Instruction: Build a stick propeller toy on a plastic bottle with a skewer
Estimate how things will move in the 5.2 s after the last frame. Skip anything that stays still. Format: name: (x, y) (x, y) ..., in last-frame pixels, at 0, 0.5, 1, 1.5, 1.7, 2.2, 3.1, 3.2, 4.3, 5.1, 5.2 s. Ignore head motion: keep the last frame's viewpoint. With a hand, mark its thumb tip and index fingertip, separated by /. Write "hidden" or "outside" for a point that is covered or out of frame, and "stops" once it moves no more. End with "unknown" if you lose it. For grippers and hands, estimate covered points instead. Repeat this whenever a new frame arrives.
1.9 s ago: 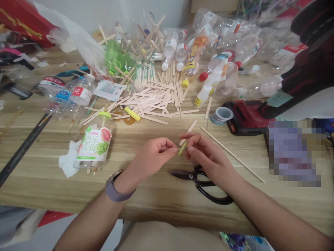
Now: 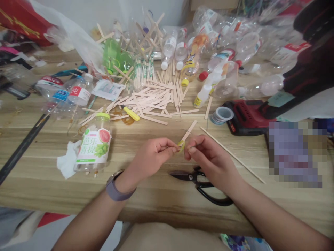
yellow-green plastic pull ring: (181, 146) (178, 144) (174, 143) (171, 142) (185, 152) (183, 147) (182, 149) (182, 149) hidden (181, 149) (184, 149)
right hand: (188, 148)/(188, 152) (180, 158)/(178, 163) (183, 151)/(183, 153) (183, 150)/(182, 151) (186, 146)/(183, 143) (185, 151)/(184, 154) (188, 155)/(186, 158) (188, 155)/(186, 158) (186, 152)/(183, 154) (188, 148)/(186, 152) (191, 146)/(190, 149)

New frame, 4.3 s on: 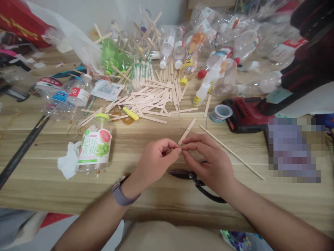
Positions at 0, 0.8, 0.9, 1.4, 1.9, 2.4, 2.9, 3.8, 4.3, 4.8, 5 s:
yellow-green plastic pull ring: hidden (180, 147) (183, 147) (172, 138) (177, 149) (178, 144) (168, 144) hidden hidden (197, 129) (202, 124)
grape-label bottle with yellow cap, skewer and stick propeller: (95, 144) (95, 144) (95, 144) (95, 144) (95, 144) (95, 144) (95, 144) (95, 144) (95, 144) (93, 143) (103, 146)
left hand: (180, 150)/(179, 155) (176, 147)/(176, 152) (176, 147)/(176, 151) (165, 134)/(165, 138) (170, 136)/(170, 141) (175, 143)/(175, 147) (176, 145)/(177, 148) (174, 147)/(175, 155) (135, 139)/(132, 122) (101, 128)/(104, 118) (96, 128)/(116, 110)
right hand: (185, 150)/(182, 152) (187, 147)/(185, 150) (190, 144)/(189, 147) (194, 145)/(191, 153) (184, 147)/(183, 145) (179, 151)/(173, 144) (177, 153)/(176, 148) (177, 156)/(175, 162) (186, 146)/(185, 154) (199, 133)/(197, 137) (203, 126)/(201, 129)

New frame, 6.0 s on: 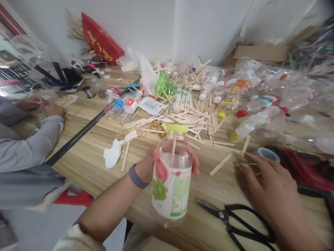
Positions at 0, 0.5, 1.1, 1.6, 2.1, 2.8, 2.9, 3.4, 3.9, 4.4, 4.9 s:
yellow-green plastic pull ring: (244, 165) (242, 160) (242, 160) (242, 160) (242, 160) (219, 155) (211, 155) (195, 151) (196, 154) (197, 157) (197, 160)
grape-label bottle with yellow cap, skewer and stick propeller: (173, 178) (181, 156) (184, 157) (183, 158) (181, 156) (184, 161) (183, 160) stops
left hand: (159, 153)/(188, 150) (173, 139)/(177, 134) (177, 141)/(180, 135) (174, 139)/(179, 133) (174, 143)/(181, 134) (179, 154)/(183, 134) (179, 154)/(180, 132) (178, 154)/(179, 131) (179, 153)/(181, 134) (178, 149)/(184, 134) (175, 149)/(181, 134)
right hand: (246, 164)/(243, 156) (204, 187)/(200, 183) (204, 185)/(204, 196) (203, 186)/(200, 191) (198, 179)/(193, 183) (199, 178)/(193, 195) (201, 176)/(192, 191) (200, 176)/(192, 186) (198, 180)/(193, 191) (199, 180)/(193, 195) (199, 180)/(192, 194)

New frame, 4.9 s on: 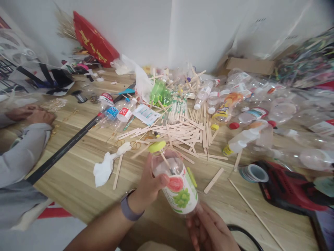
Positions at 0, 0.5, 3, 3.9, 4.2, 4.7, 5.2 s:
yellow-green plastic pull ring: (192, 177) (197, 176) (221, 181) (266, 184) (214, 174) (232, 174) (319, 202)
grape-label bottle with yellow cap, skewer and stick propeller: (176, 181) (176, 181) hidden (162, 165) (175, 171) (169, 167) (143, 156)
right hand: (194, 204)/(186, 217) (191, 208)/(188, 217) (229, 188)/(224, 208) (284, 195)/(278, 219) (233, 185)/(224, 204) (263, 185)/(253, 205) outside

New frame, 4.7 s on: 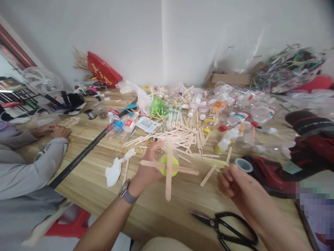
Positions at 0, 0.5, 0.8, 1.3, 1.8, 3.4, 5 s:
yellow-green plastic pull ring: (218, 164) (290, 182) (220, 170) (203, 166) (240, 167) hidden (240, 166)
grape-label bottle with yellow cap, skewer and stick propeller: (166, 160) (146, 154) (168, 162) (171, 166) (159, 156) (174, 167) (159, 153)
left hand: (170, 166)/(163, 143) (156, 160)/(148, 141) (170, 166)/(166, 145) (175, 171)/(169, 148) (165, 163)/(157, 141) (179, 173)/(173, 148) (165, 162)/(156, 141)
right hand: (230, 163)/(231, 182) (296, 174)/(299, 201) (228, 166)/(230, 188) (210, 163)/(212, 183) (251, 164)/(254, 187) (207, 160)/(209, 179) (250, 160)/(254, 183)

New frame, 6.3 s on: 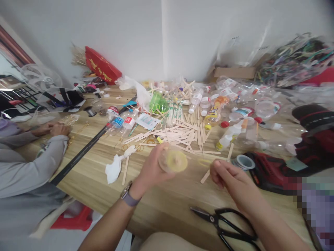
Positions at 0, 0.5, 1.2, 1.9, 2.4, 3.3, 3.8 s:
yellow-green plastic pull ring: (206, 165) (235, 160) (262, 160) (214, 165) (212, 161) (227, 165) hidden
grape-label bottle with yellow cap, skewer and stick propeller: (171, 160) (164, 151) (151, 142) (163, 154) (164, 152) (171, 161) (162, 154)
left hand: (175, 170)/(169, 146) (171, 162)/(160, 139) (161, 155)/(152, 139) (161, 156)/(165, 151) (162, 149)/(168, 148) (173, 164)/(175, 157) (159, 149)/(166, 150)
right hand: (213, 160)/(217, 181) (245, 156)/(244, 176) (268, 154)/(269, 175) (226, 162)/(230, 182) (220, 158)/(219, 176) (237, 160)/(235, 179) unknown

